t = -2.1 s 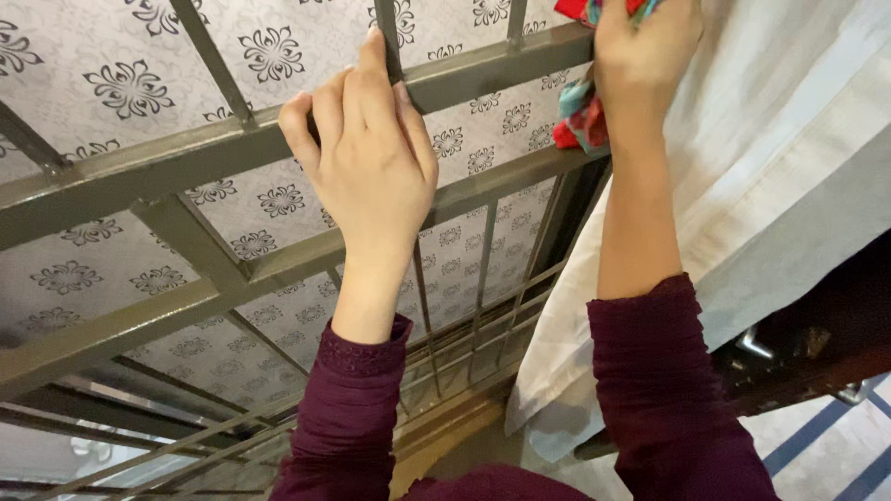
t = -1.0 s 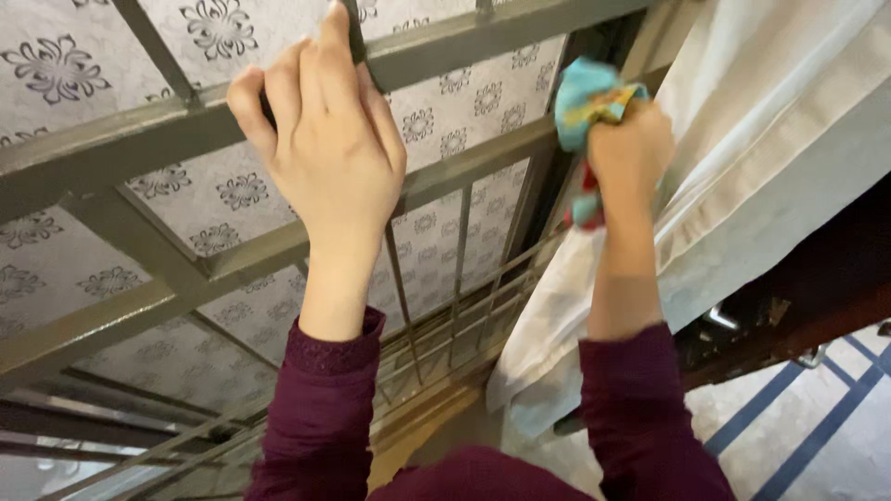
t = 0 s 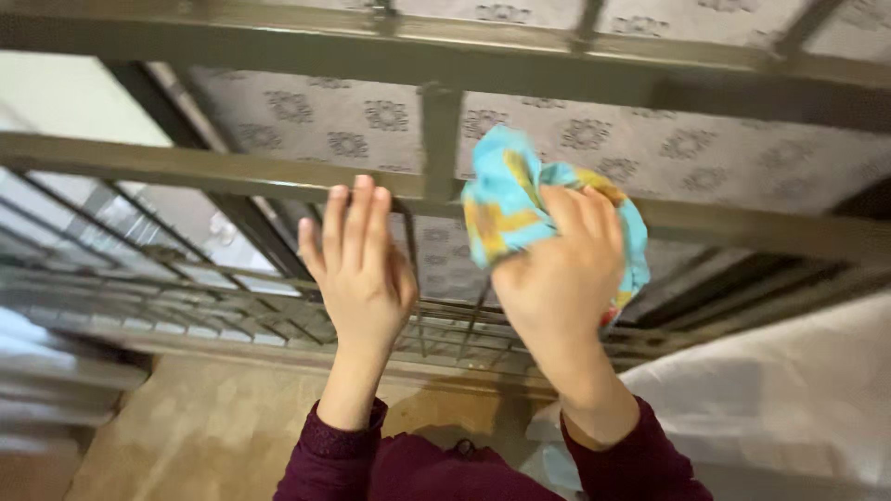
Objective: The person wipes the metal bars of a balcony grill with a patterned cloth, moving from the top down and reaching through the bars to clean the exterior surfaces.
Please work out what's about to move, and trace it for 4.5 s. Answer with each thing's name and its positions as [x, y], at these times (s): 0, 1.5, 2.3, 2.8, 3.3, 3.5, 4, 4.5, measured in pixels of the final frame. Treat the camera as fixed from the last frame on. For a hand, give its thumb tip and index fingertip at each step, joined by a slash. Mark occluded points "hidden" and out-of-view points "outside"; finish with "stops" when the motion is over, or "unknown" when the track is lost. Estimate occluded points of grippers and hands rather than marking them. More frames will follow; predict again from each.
turquoise and red floral cloth: [529, 206] [385, 165] [216, 158] outside outside outside outside outside
left hand: [384, 243]/[373, 190] [283, 272]/[287, 232] [182, 291]/[168, 233] outside outside outside outside outside
right hand: [514, 239]/[531, 213] [380, 219]/[392, 174] [198, 209]/[220, 184] outside outside outside outside outside

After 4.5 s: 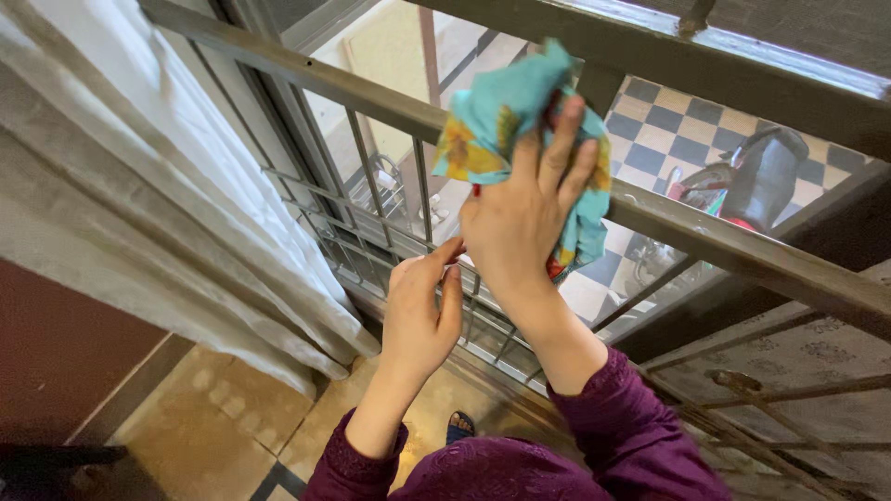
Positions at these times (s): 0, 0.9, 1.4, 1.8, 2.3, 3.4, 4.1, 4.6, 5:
turquoise and red floral cloth: [512, 128] [499, 105] [464, 82] [364, 69] outside outside outside outside outside
left hand: [455, 270]/[458, 239] [438, 167]/[444, 142] [403, 122]/[411, 101] [309, 95]/[307, 79] [192, 88]/[178, 61] [169, 74]/[142, 32] [192, 49]/outside outside outside
right hand: [488, 178]/[512, 107] [462, 141]/[501, 91] [438, 120]/[476, 66] [353, 94]/[363, 56] [231, 46]/[233, 9] outside outside outside outside

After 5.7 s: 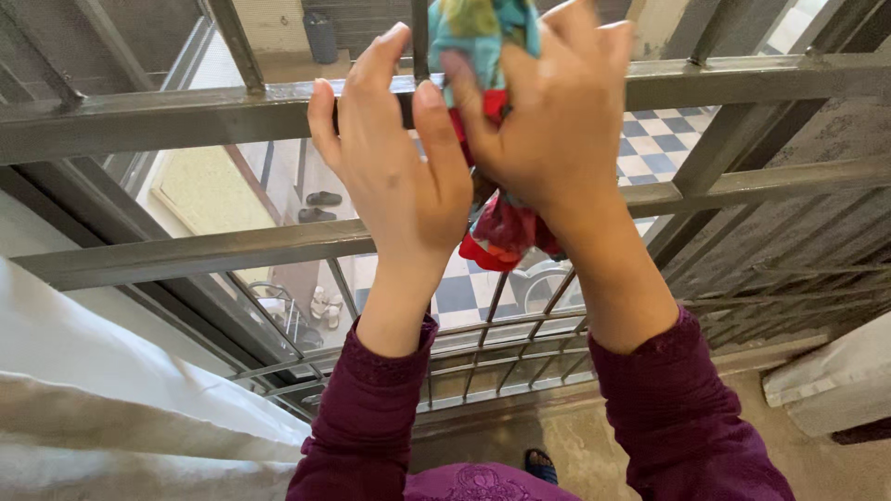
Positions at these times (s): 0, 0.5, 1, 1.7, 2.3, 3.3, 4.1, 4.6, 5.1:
turquoise and red floral cloth: [482, 84] [590, 103] [654, 94] [771, 97] [739, 96] [880, 75] outside outside outside
left hand: [427, 90]/[398, 46] [419, 103]/[406, 51] [430, 112]/[418, 56] [425, 113]/[421, 67] [426, 111]/[420, 68] [707, 140]/[706, 95] [797, 74]/[772, 55] [764, 79]/[761, 48] [728, 134]/[752, 91]
right hand: [456, 68]/[482, 62] [553, 98]/[588, 86] [667, 63]/[673, 58] [769, 83]/[819, 58] [757, 22]/[754, 59] [860, 68]/[872, 54] outside [813, 131]/[860, 100] outside

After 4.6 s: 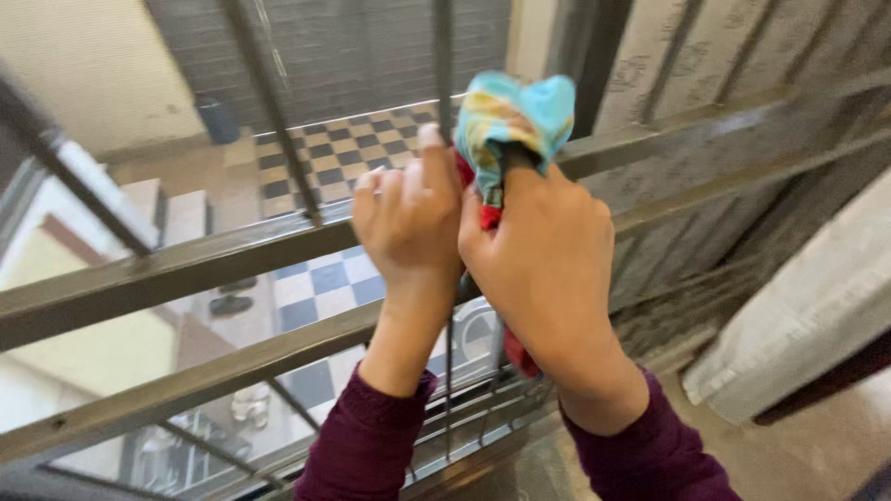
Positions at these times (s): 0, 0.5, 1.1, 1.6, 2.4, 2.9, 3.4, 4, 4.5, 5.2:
turquoise and red floral cloth: [511, 128] [464, 32] [360, 39] [328, 90] [102, 131] [54, 180] outside outside outside outside
left hand: [443, 150]/[426, 126] [403, 211]/[403, 172] [221, 199]/[220, 196] [216, 209]/[196, 186] [95, 304]/outside outside outside outside outside outside
right hand: [473, 196]/[494, 165] [446, 74]/[473, 80] [337, 112]/[351, 66] [314, 162]/[309, 119] [115, 167]/[122, 153] [44, 234]/[27, 200] outside outside unknown

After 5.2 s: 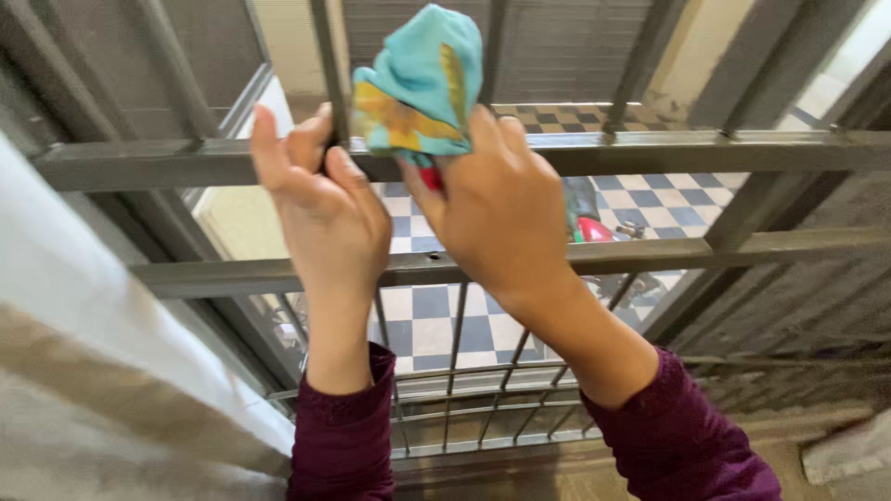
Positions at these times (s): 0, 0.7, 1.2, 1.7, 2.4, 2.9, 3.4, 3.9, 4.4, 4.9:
turquoise and red floral cloth: [420, 95] [833, 158] outside outside outside outside outside outside outside outside
left hand: [337, 152]/[263, 124] [529, 187]/[514, 153] outside outside outside outside outside outside [874, 39]/[796, 43] outside
right hand: [400, 171]/[442, 166] [770, 182]/[851, 144] outside outside outside outside unknown

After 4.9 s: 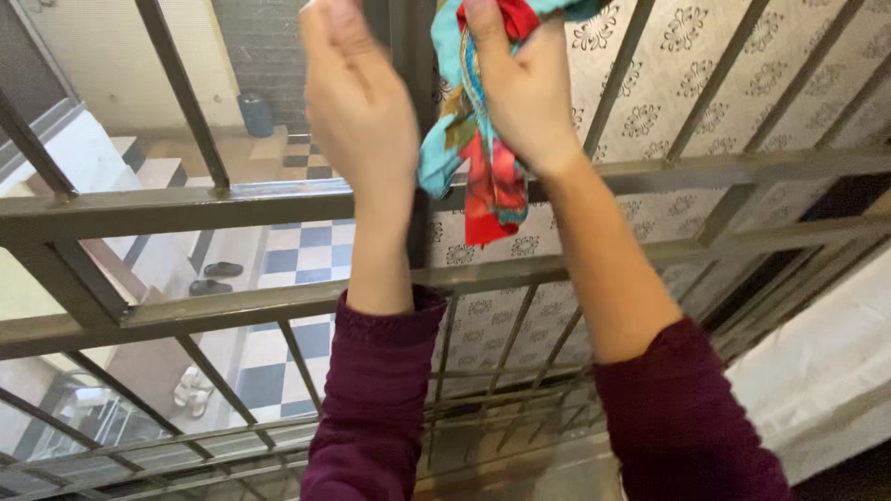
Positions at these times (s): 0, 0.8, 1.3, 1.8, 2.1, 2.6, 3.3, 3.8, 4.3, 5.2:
turquoise and red floral cloth: [473, 104] [542, 49] [630, 101] [588, 107] [603, 68] [621, 77] [682, 110] [754, 59] outside outside
left hand: [348, 10]/[340, 17] [379, 9]/[400, 35] [394, 14]/[395, 35] [505, 2]/[499, 14] [509, 10]/[512, 22] [510, 2]/[509, 18] [664, 39]/[639, 4] [679, 42]/[666, 12] [732, 87]/[719, 37] outside
right hand: [477, 9]/[489, 49] [499, 94]/[519, 82] [661, 39]/[678, 44] outside/[627, 18] [605, 48]/[634, 27] [640, 123]/[625, 93] [726, 24]/[736, 33] [726, 83]/[750, 61] [877, 121]/outside outside

